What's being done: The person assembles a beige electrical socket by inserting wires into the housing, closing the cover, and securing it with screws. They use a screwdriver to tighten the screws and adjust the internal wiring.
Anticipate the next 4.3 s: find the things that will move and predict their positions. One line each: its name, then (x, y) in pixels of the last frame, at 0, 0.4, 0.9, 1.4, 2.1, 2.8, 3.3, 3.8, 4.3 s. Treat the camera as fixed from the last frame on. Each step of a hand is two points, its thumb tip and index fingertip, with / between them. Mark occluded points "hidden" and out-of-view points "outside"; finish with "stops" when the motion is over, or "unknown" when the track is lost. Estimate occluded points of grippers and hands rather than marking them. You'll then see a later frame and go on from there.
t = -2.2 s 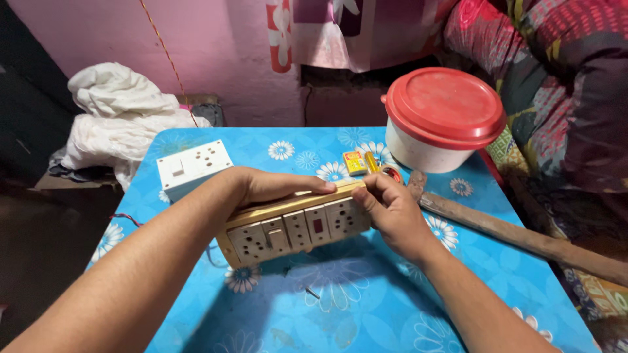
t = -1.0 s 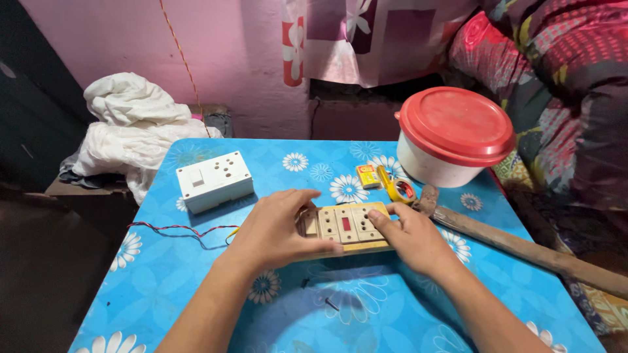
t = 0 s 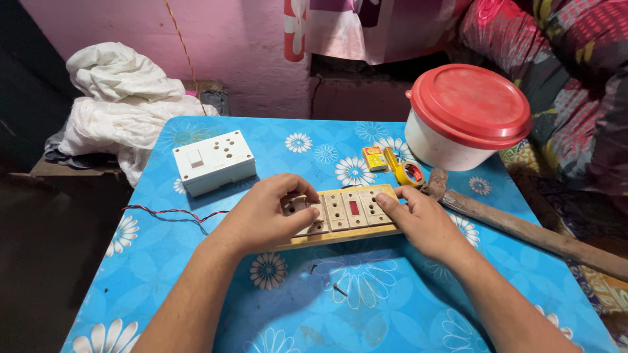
small metal screw: hidden hidden hidden hidden hidden (402, 175) (395, 192) (394, 199) (396, 208)
left hand: (314, 216)/(313, 202) (314, 219)/(312, 203) (320, 224)/(315, 204) (320, 244)/(314, 212) (322, 247)/(319, 177) (325, 248)/(315, 190) (334, 249)/(313, 211) (400, 252)/(372, 184) (397, 249)/(370, 190)
right hand: (380, 197)/(386, 205) (379, 197)/(385, 206) (380, 197)/(386, 204) (379, 196)/(386, 205) (397, 187)/(399, 193) (405, 182)/(406, 170) (401, 189)/(402, 169) (397, 195)/(400, 191) (399, 203)/(395, 195)

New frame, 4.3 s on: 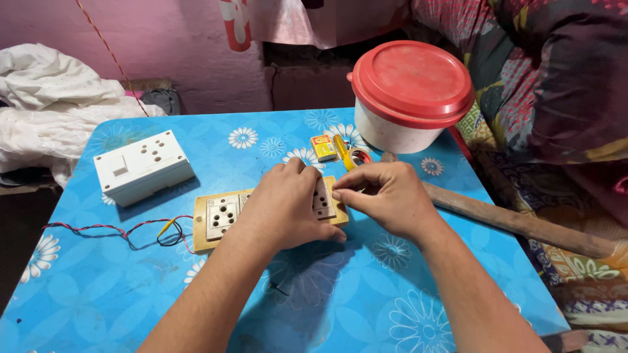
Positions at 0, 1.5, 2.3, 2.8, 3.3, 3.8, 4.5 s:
yellow screwdriver: (343, 154) (335, 155) (358, 139) (361, 144) (354, 149) stops
small metal screw: (337, 200) (334, 195) (334, 195) (329, 190) stops
left hand: (340, 243)/(311, 184) (335, 241)/(308, 184) (339, 242)/(311, 186) (336, 236)/(311, 177) (334, 229)/(312, 167) (344, 229)/(321, 173) (346, 220)/(320, 179)
right hand: (339, 196)/(336, 187) (344, 159)/(342, 147) (354, 140)/(363, 123) (349, 151)/(379, 105) (342, 156)/(369, 114) (342, 156)/(368, 118) (346, 155)/(373, 115)

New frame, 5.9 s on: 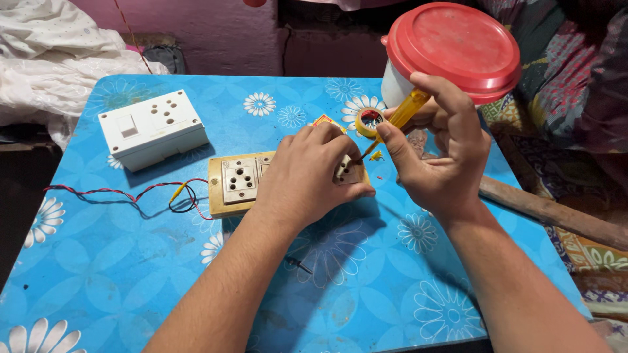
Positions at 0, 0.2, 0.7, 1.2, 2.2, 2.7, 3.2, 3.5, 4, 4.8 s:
yellow screwdriver: (397, 120) (397, 119) (392, 122) (393, 122) (400, 124) (389, 121) (382, 125) (387, 122) (389, 119) (383, 122)
left hand: (371, 196)/(352, 157) (371, 196)/(352, 157) (371, 197)/(348, 143) (371, 199)/(348, 138) (373, 201)/(349, 140) (374, 201)/(349, 139) (372, 202)/(347, 140) (371, 201)/(324, 152) (374, 201)/(326, 160) (373, 202)/(323, 160)
right hand: (381, 126)/(417, 83) (381, 125)/(416, 81) (379, 130)/(412, 85) (377, 128)/(412, 84) (391, 113)/(415, 64) (393, 122)/(405, 70) (383, 128)/(394, 80) (389, 129)/(403, 75) (382, 121)/(405, 64) (370, 108)/(386, 67)

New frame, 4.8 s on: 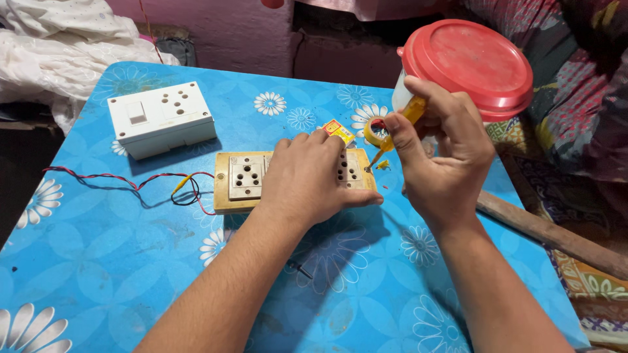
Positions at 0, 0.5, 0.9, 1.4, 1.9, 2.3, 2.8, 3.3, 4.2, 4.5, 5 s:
right hand: (387, 113)/(407, 74) (400, 115)/(424, 75) (388, 117)/(410, 71) (396, 117)/(422, 74) (402, 123)/(418, 75) (395, 122)/(412, 79) (408, 124)/(422, 81) (398, 132)/(413, 85) (387, 119)/(396, 99) (389, 117)/(399, 100) (392, 117)/(404, 100)

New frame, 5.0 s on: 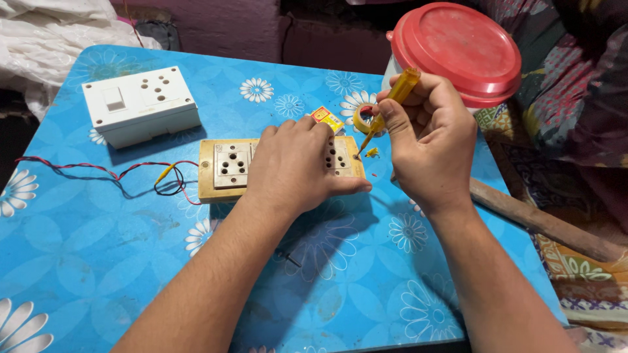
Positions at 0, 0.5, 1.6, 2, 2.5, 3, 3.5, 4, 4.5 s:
beige electrical socket board: (282, 169) (282, 169) (281, 168) (281, 168) (282, 167) (282, 159) (275, 167) (286, 163) (320, 167)
yellow screwdriver: (389, 109) (396, 112) (390, 112) (430, 98) (442, 102) (356, 193) (301, 245) (405, 141) (386, 147)
dark metal screw: (291, 260) (291, 260) (291, 260) (291, 260) (291, 260) (291, 260) (281, 260) (366, 154) (345, 156)
left hand: (370, 194)/(320, 151) (369, 194)/(321, 147) (370, 194)/(320, 153) (369, 193)/(320, 150) (338, 207)/(315, 142) (339, 166)/(299, 144) (296, 114)/(271, 128) (264, 204)/(252, 145) (262, 85)/(250, 104)
right hand: (384, 102)/(396, 85) (398, 100)/(404, 79) (382, 100)/(395, 86) (431, 84)/(444, 74) (444, 87)/(458, 74) (331, 216)/(333, 209) (290, 270)/(282, 257) (368, 153)/(370, 147) (352, 153)/(354, 144)

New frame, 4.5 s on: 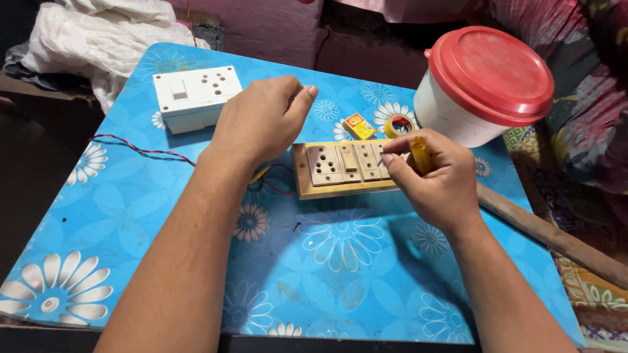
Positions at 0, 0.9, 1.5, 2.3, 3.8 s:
beige electrical socket board: (358, 168) (368, 165) (368, 165) (373, 166) (364, 166)
yellow screwdriver: (421, 155) (328, 179) (443, 115) (418, 139) (402, 130)
dark metal screw: (381, 161) (307, 185) hidden hidden (315, 126)
left hand: (313, 91)/(297, 106) (286, 118)/(299, 117) (335, 134)/(342, 130) (342, 229)/(350, 213) (315, 126)/(307, 120)
right hand: (388, 158)/(390, 150) (319, 180)/(315, 165) (407, 118)/(401, 114) (391, 157)/(404, 160) (368, 138)/(366, 131)

